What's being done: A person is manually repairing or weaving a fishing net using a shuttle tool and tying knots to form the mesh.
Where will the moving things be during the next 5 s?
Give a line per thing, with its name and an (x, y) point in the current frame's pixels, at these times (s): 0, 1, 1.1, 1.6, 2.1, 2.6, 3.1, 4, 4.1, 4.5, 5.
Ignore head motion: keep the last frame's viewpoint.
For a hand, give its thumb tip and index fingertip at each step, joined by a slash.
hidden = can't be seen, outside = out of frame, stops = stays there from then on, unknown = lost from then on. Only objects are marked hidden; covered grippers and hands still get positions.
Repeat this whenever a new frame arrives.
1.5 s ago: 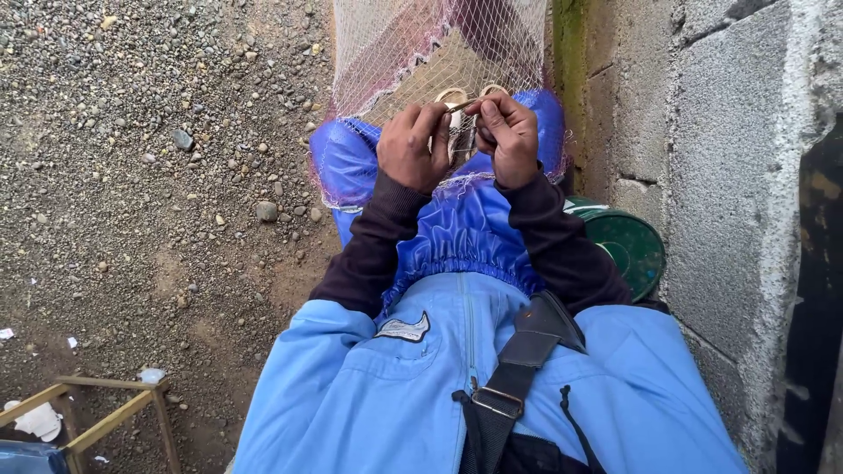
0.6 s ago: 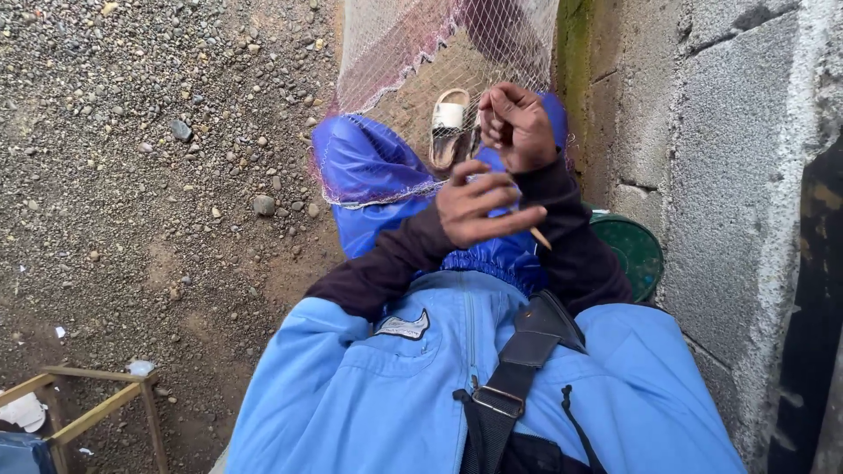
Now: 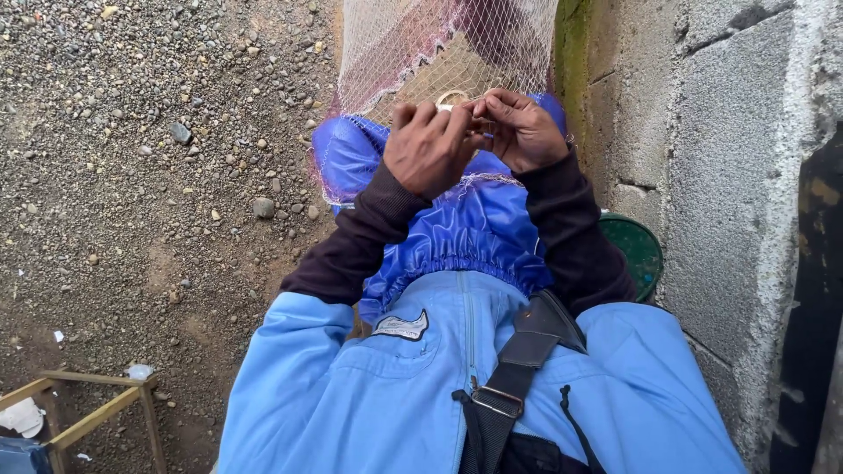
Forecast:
thin wooden netting shuttle: hidden (468, 196) (474, 200) (477, 213) (483, 223) (480, 230) (464, 189) (468, 108) (465, 109) (478, 116) (473, 121)
left hand: (483, 133)/(463, 108) (459, 202)/(467, 169) (462, 206)/(468, 169) (470, 214)/(481, 195) (474, 224)/(485, 217) (473, 229)/(479, 223) (461, 190)/(473, 163) (451, 114)/(458, 96) (444, 115)/(452, 109) (470, 121)/(474, 102) (500, 126)/(509, 112)
right hand: (495, 98)/(484, 103) (484, 105)/(473, 108) (481, 108)/(471, 112) (477, 113)/(468, 123) (480, 112)/(472, 125) (508, 110)/(490, 111) (509, 108)/(495, 115) (495, 122)/(484, 127) (497, 116)/(483, 122) (493, 117)/(480, 126) (494, 117)/(486, 131)

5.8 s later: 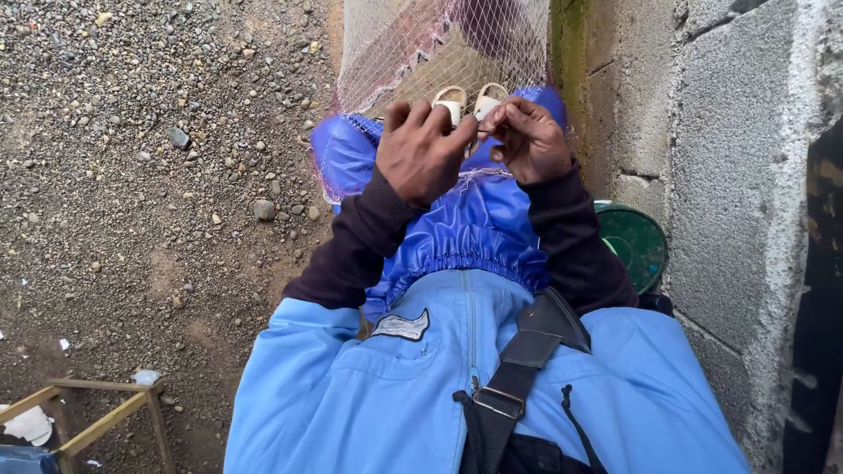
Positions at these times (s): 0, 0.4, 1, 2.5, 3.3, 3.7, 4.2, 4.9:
thin wooden netting shuttle: hidden hidden hidden (471, 218) (450, 228) (472, 232) (471, 237) (463, 246)
white and purple fishing net: (443, 70) (444, 71) (444, 72) (452, 73) (453, 75) (454, 75) (460, 78) (460, 81)
left hand: (463, 129)/(468, 123) (480, 133)/(474, 126) (473, 223)/(486, 212) (462, 224)/(475, 210) (464, 234)/(468, 228) (462, 238)/(476, 229) (464, 242)/(479, 232) (465, 250)/(467, 241)
right hand: (511, 105)/(501, 116) (507, 105)/(499, 116) (502, 101)/(493, 108) (500, 97)/(488, 100) (504, 94)/(492, 97) (505, 94)/(494, 94) (522, 104)/(508, 107) (533, 98)/(520, 105)

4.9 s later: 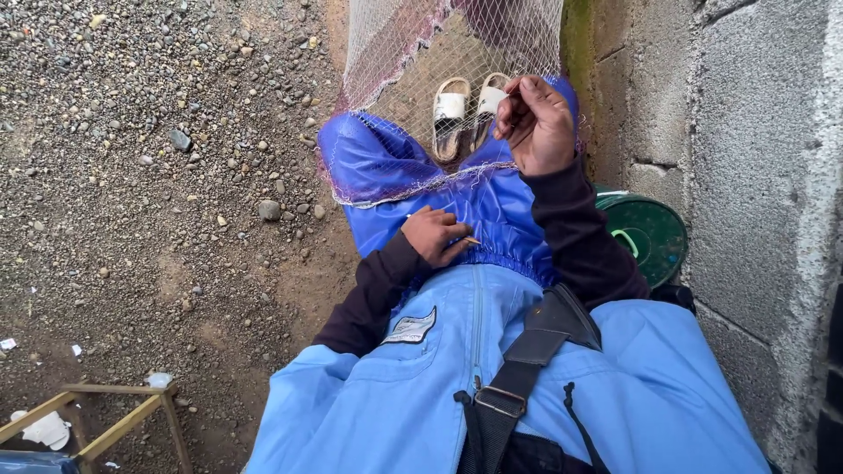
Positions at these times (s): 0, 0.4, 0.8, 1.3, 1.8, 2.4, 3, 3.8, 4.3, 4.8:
thin wooden netting shuttle: (465, 238) (463, 202) (460, 158) (455, 84) (470, 104) (484, 108) (421, 139) hidden hidden hidden
left hand: (467, 242)/(468, 232) (447, 168)/(458, 151) (452, 80)/(452, 69) (437, 86)/(433, 81) (454, 98)/(454, 94) (505, 107)/(514, 107) (431, 140)/(398, 148) (445, 113)/(462, 111) (451, 117)/(461, 107) (449, 105)/(463, 105)
right hand: (528, 82)/(514, 90) (523, 83)/(509, 91) (515, 85)/(501, 93) (513, 84)/(499, 95) (509, 87)/(499, 101) (503, 87)/(497, 92) (503, 73)/(493, 79) (484, 82)/(473, 88) (488, 82)/(477, 87) (474, 94)/(472, 99)

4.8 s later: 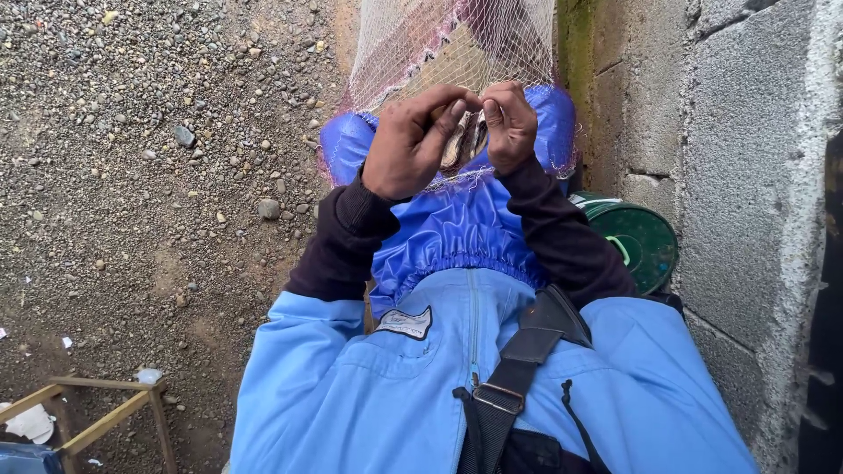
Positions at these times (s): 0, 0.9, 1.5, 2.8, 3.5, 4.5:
thin wooden netting shuttle: hidden (455, 178) (426, 173) (460, 188) stops
white and purple fishing net: (450, 70) (459, 70) (471, 74) (507, 85) (493, 76) (457, 68)
green-handled scissors: (620, 252) (620, 252) (620, 252) hidden (628, 245) (479, 161)
left hand: (463, 107)/(476, 108) (463, 184)/(463, 163) (448, 182)/(458, 157) (656, 281)/(650, 281) (601, 256)/(613, 221) (473, 187)/(492, 159)
right hand: (484, 101)/(481, 106) (529, 92)/(519, 85) (535, 100)/(527, 105) (535, 104)/(526, 111) (535, 110)/(521, 118) (535, 127)/(523, 141)

